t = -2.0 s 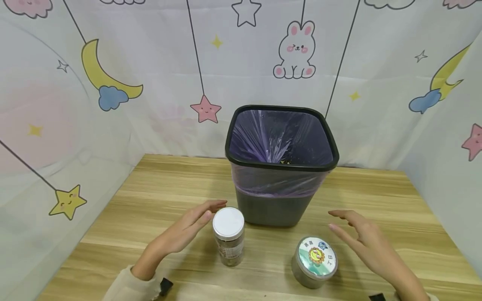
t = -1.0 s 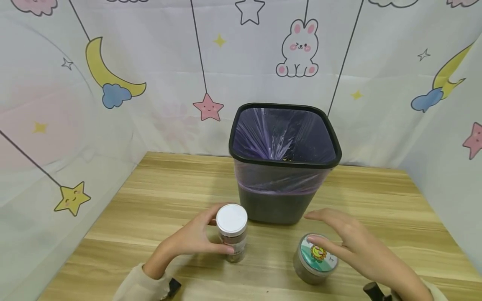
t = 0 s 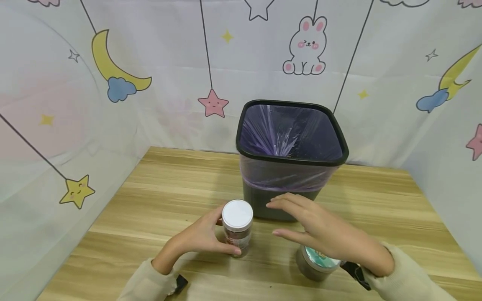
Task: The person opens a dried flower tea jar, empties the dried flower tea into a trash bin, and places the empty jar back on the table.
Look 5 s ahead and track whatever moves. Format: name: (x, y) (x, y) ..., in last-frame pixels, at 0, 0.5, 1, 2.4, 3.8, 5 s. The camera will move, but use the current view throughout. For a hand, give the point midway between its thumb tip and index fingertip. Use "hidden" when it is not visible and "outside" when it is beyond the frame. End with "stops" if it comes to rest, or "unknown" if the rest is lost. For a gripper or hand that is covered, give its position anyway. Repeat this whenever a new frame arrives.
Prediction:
clear plastic flower tea jar: (238, 236) (238, 235) (243, 235) (254, 234) stops
white round jar lid: (237, 214) (237, 213) (245, 216) (271, 226) (276, 228) (276, 225)
left hand: (237, 224) (239, 227) (244, 229) (260, 234) stops
right hand: (266, 219) (249, 214) (248, 215) (259, 227) stops

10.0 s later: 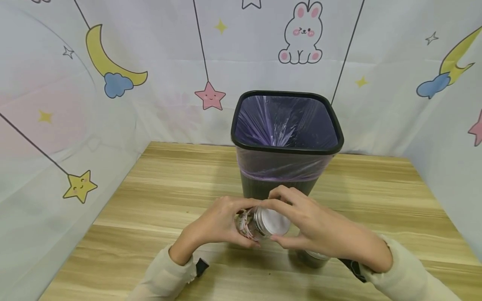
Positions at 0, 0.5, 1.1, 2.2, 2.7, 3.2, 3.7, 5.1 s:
clear plastic flower tea jar: (254, 223) (253, 224) (255, 223) (256, 221) (255, 221) (254, 220) (252, 221) (227, 209)
white round jar lid: (274, 218) (275, 218) (287, 213) (325, 205) (338, 207) (345, 216) (348, 234) (348, 245)
left hand: (259, 224) (259, 225) (258, 225) (257, 223) (256, 224) (254, 223) (252, 225) (229, 211)
right hand: (261, 221) (266, 227) (278, 222) (314, 211) (327, 209) (332, 217) (333, 236) (328, 242)

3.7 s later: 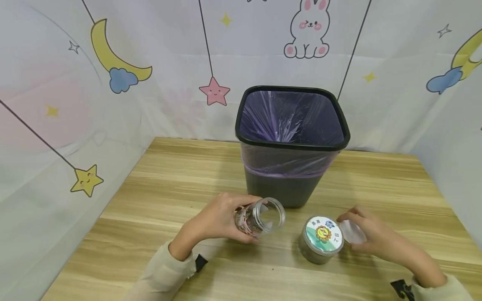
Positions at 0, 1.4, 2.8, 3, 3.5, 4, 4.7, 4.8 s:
clear plastic flower tea jar: (256, 217) (231, 205) (210, 172) (209, 164) (207, 141) (207, 124) (220, 103) (223, 101)
white round jar lid: (352, 232) (353, 243) stops
left hand: (256, 221) (233, 207) (213, 169) (212, 160) (209, 141) (209, 126) (220, 107) (222, 105)
right hand: (338, 233) (332, 239) (341, 135) (335, 128) stops

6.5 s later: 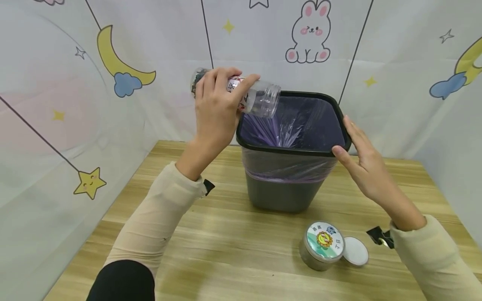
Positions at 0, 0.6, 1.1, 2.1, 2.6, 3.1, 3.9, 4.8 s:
clear plastic flower tea jar: (237, 92) (240, 90) (239, 88) (246, 90) (245, 85) stops
left hand: (241, 90) (249, 84) (249, 81) (258, 86) (258, 83) (260, 85) stops

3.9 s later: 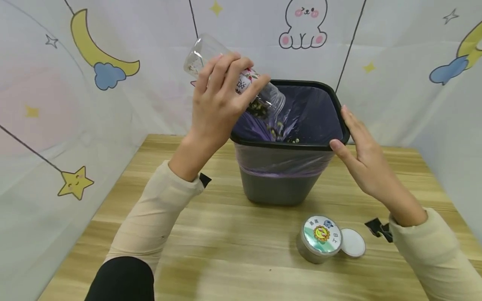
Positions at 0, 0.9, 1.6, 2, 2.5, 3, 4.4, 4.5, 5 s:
clear plastic flower tea jar: (236, 78) (232, 76) (232, 73) (233, 73) (234, 73) (242, 77) (246, 76) (245, 78) (228, 84)
left hand: (251, 77) (249, 77) (247, 75) (248, 77) (249, 74) (259, 86) (264, 84) (262, 83) (237, 74)

